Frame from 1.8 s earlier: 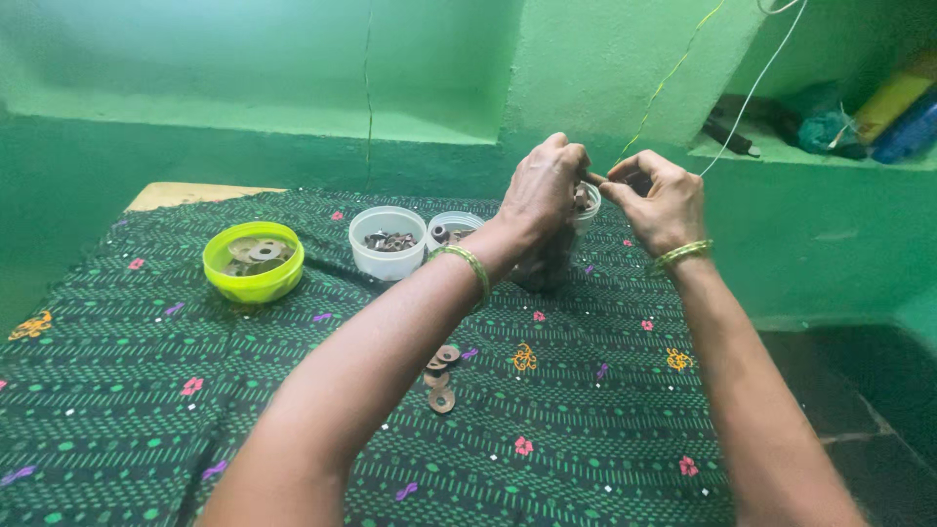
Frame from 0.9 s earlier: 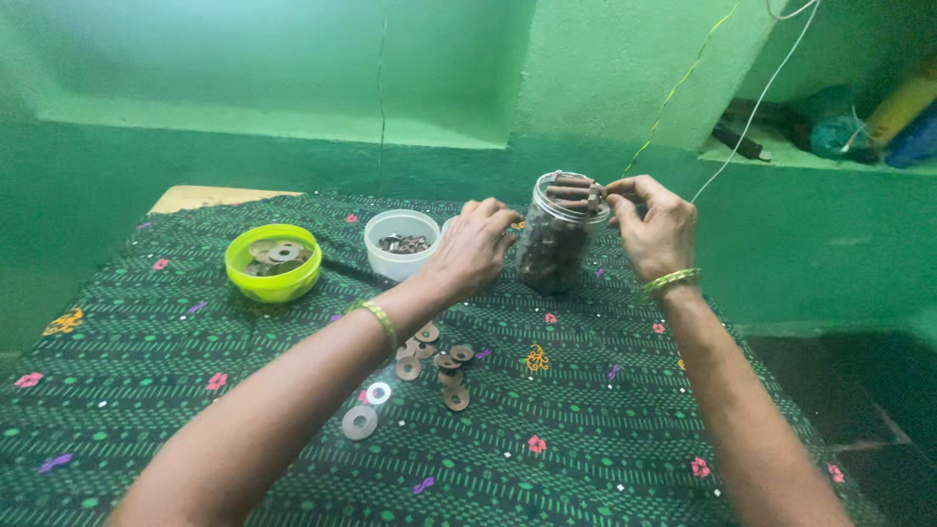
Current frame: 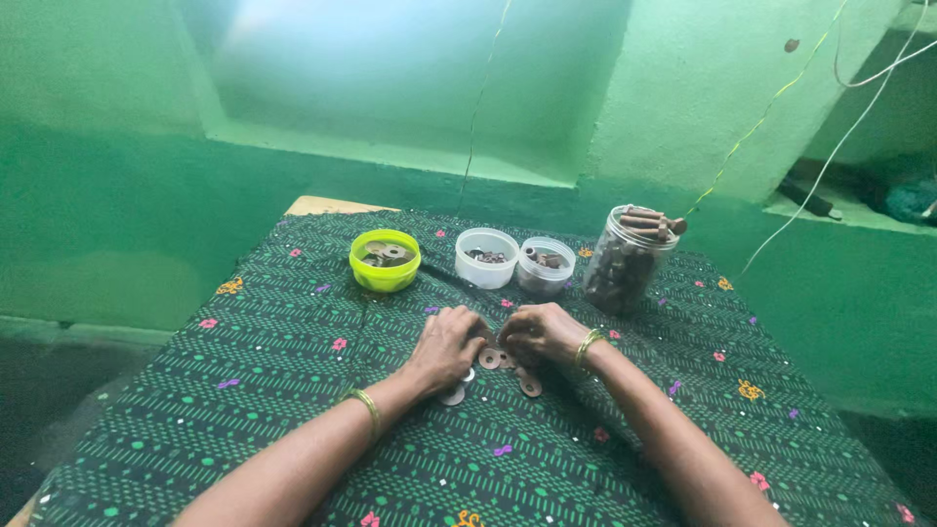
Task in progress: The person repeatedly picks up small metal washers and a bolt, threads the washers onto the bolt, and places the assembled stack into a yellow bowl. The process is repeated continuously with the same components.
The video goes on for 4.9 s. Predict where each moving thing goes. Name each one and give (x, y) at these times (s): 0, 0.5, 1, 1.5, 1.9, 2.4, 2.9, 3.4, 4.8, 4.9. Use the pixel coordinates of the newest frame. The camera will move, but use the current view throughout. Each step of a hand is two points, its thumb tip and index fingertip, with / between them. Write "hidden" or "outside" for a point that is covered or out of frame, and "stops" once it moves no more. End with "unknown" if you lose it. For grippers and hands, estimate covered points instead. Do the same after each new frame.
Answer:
yellow bowl: (385, 261) (385, 261) (385, 261) (385, 261) (385, 261) (385, 261) (388, 264) (403, 272) (410, 285) (410, 285)
large rusty washer: hidden (472, 347) (472, 347) (472, 347) (472, 347) (472, 347) (472, 347) (472, 347) (492, 390) (500, 398)
left hand: (482, 343)/(481, 331) (464, 317)/(471, 316) (453, 303)/(460, 309) (444, 295)/(454, 308) (456, 309)/(460, 312) (432, 293)/(431, 275) (376, 283)/(376, 265) (446, 281)/(439, 279) (491, 404)/(500, 370) (501, 412)/(512, 378)
right hand: (514, 342)/(508, 339) (517, 333)/(516, 337) (496, 333)/(497, 328) (480, 389)/(482, 374) (538, 327)/(540, 327) (532, 333)/(536, 328) (531, 334)/(536, 329) (531, 334)/(536, 329) (509, 363)/(489, 355) (516, 374)/(499, 363)

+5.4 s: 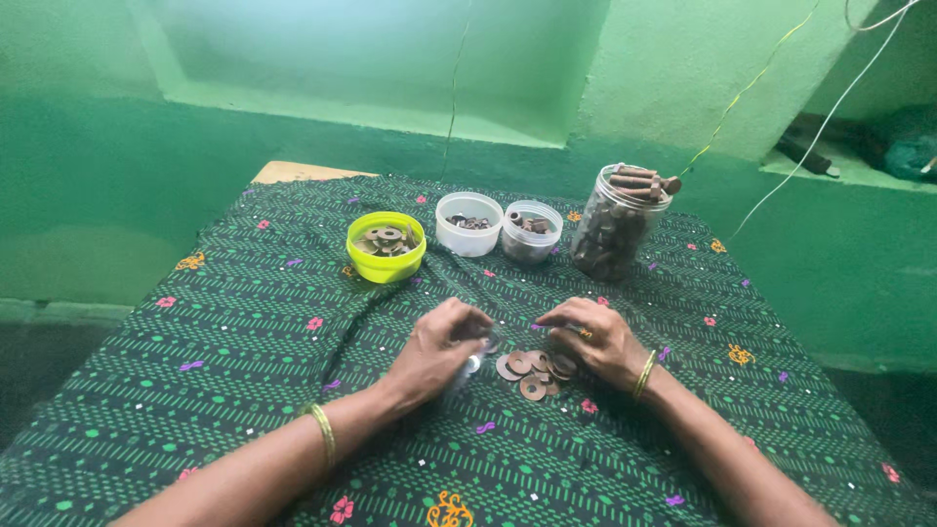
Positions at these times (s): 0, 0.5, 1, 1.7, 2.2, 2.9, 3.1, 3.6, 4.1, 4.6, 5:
large rusty washer: (488, 340) (436, 305) (450, 316) (454, 317) (458, 321) (455, 313) (442, 296) (402, 237) (383, 235) stops
left hand: (481, 345)/(486, 326) (436, 309)/(438, 290) (447, 318)/(450, 299) (449, 320)/(455, 298) (452, 323)/(457, 300) (449, 317)/(455, 294) (438, 304)/(443, 279) (397, 239)/(398, 210) (372, 216)/(380, 192) (373, 222)/(383, 204) (430, 274)/(439, 251)
right hand: (554, 336)/(543, 322) (455, 374)/(438, 341) (562, 335)/(559, 323) (534, 352)/(533, 337) (579, 353)/(574, 329) (470, 320)/(468, 299) (455, 302)/(456, 290) (412, 240)/(419, 231) (393, 220)/(400, 217) (412, 228)/(409, 220) (460, 265)/(455, 257)

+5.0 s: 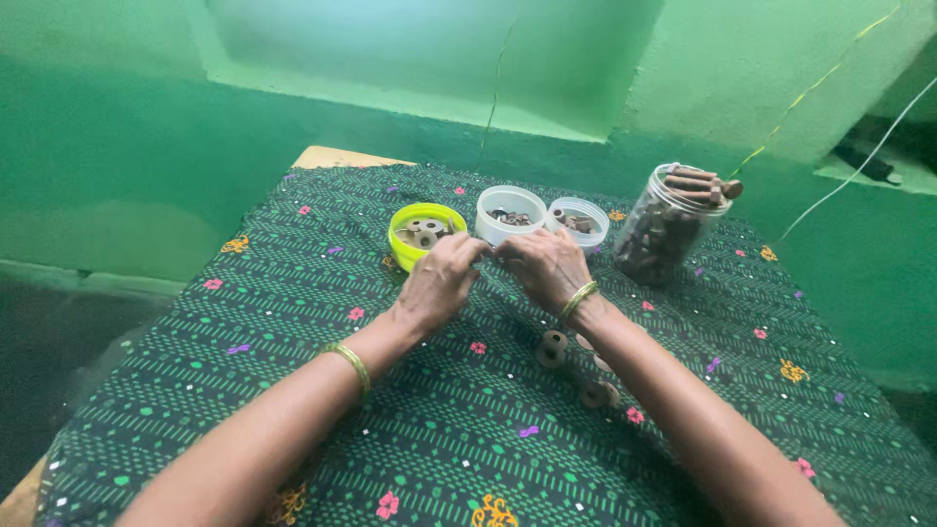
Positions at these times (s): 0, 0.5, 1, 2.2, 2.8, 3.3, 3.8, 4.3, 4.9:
rusty brown washer: (593, 395) (593, 395) (593, 395) (633, 356) (630, 352) (603, 317) (529, 260) (458, 226) (440, 231)
left hand: (474, 271)/(486, 249) (554, 366)/(562, 346) (609, 413)/(615, 378) (624, 361)/(623, 348) (622, 357)/(615, 351) (595, 322)/(587, 317) (524, 263)/(513, 259) (451, 219)/(449, 217) (429, 223)/(427, 221)
right hand: (505, 264)/(499, 256) (571, 343)/(571, 335) (655, 369)/(653, 360) (660, 358)/(657, 346) (645, 356)/(644, 343) (619, 322)/(619, 312) (538, 269)/(540, 260) (470, 226)/(469, 217) (454, 226)/(454, 216)

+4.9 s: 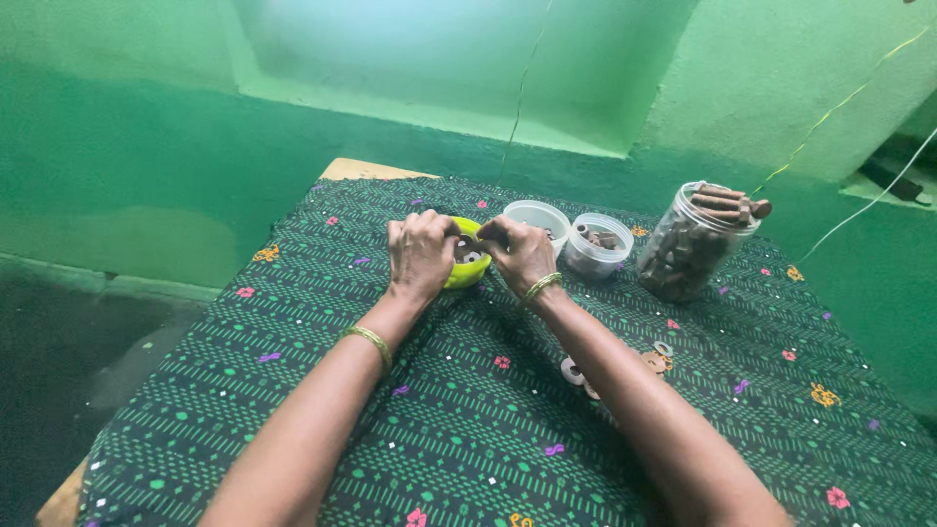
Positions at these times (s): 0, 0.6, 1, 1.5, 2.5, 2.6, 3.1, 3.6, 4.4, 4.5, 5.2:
large grey washer: (572, 370) (572, 370) (572, 370) (588, 363) (591, 343) (585, 337) (507, 256) (472, 244) hidden hidden hidden
left hand: (456, 237)/(454, 235) (537, 291)/(536, 288) (576, 365)/(565, 353) (574, 372)/(564, 353) (577, 343)/(571, 330) (573, 330)/(571, 321) (498, 253)/(493, 245) (465, 244)/(459, 238) (495, 263)/(492, 255) (519, 284)/(517, 270) (598, 404)/(588, 356)
right hand: (480, 240)/(481, 230) (583, 298)/(583, 287) (618, 344)/(615, 333) (614, 347)/(611, 339) (596, 343)/(593, 340) (594, 330)/(591, 325) (517, 255)/(521, 246) (480, 242)/(485, 236) (507, 269)/(512, 259) (523, 292)/(530, 272) (641, 365)/(643, 327)

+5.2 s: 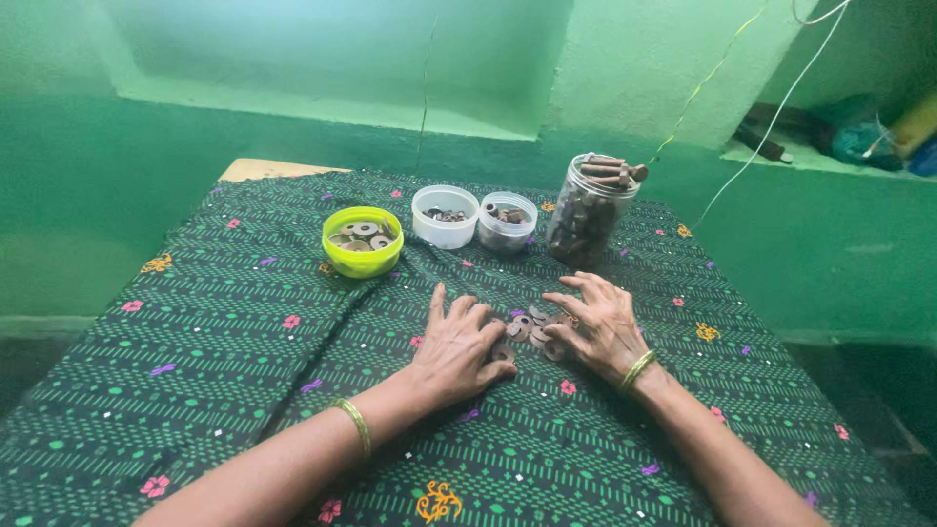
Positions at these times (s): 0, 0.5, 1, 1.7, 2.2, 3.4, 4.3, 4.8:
dark metal washer: (502, 354) (506, 356) (508, 346) (509, 343) (461, 270) (365, 235) hidden hidden
left hand: (512, 374)/(500, 330) (509, 370)/(504, 337) (507, 373)/(507, 346) (504, 356)/(501, 341) (459, 273)/(453, 266) (354, 234)/(352, 225) (520, 344)/(512, 332) (512, 346)/(511, 321)
right hand: (549, 331)/(547, 296) (532, 359)/(525, 319) (531, 355)/(523, 332) (520, 353)/(522, 342) (467, 277)/(474, 266) (394, 232)/(397, 221) (545, 330)/(542, 319) (540, 331)/(539, 316)

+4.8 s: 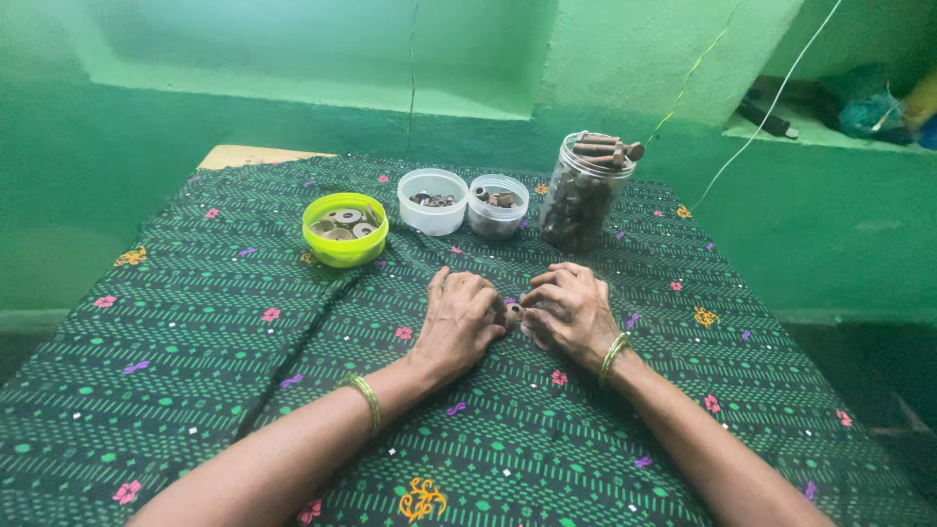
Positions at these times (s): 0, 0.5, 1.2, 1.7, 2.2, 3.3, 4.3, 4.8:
small rusty washer: (512, 313) (510, 317) (509, 310) (454, 262) (345, 205) hidden hidden hidden
left hand: (500, 334)/(498, 307) (499, 327)/(500, 312) (500, 315)/(498, 306) (445, 269)/(441, 260) (338, 208)/(330, 204) (384, 256)/(382, 252) (485, 330)/(473, 313) (483, 327)/(469, 318)
right hand: (528, 318)/(527, 302) (520, 321)/(519, 311) (525, 315)/(522, 305) (464, 270)/(465, 262) (356, 209)/(359, 203) (419, 255)/(417, 243) (507, 322)/(506, 308) (505, 324)/(503, 311)

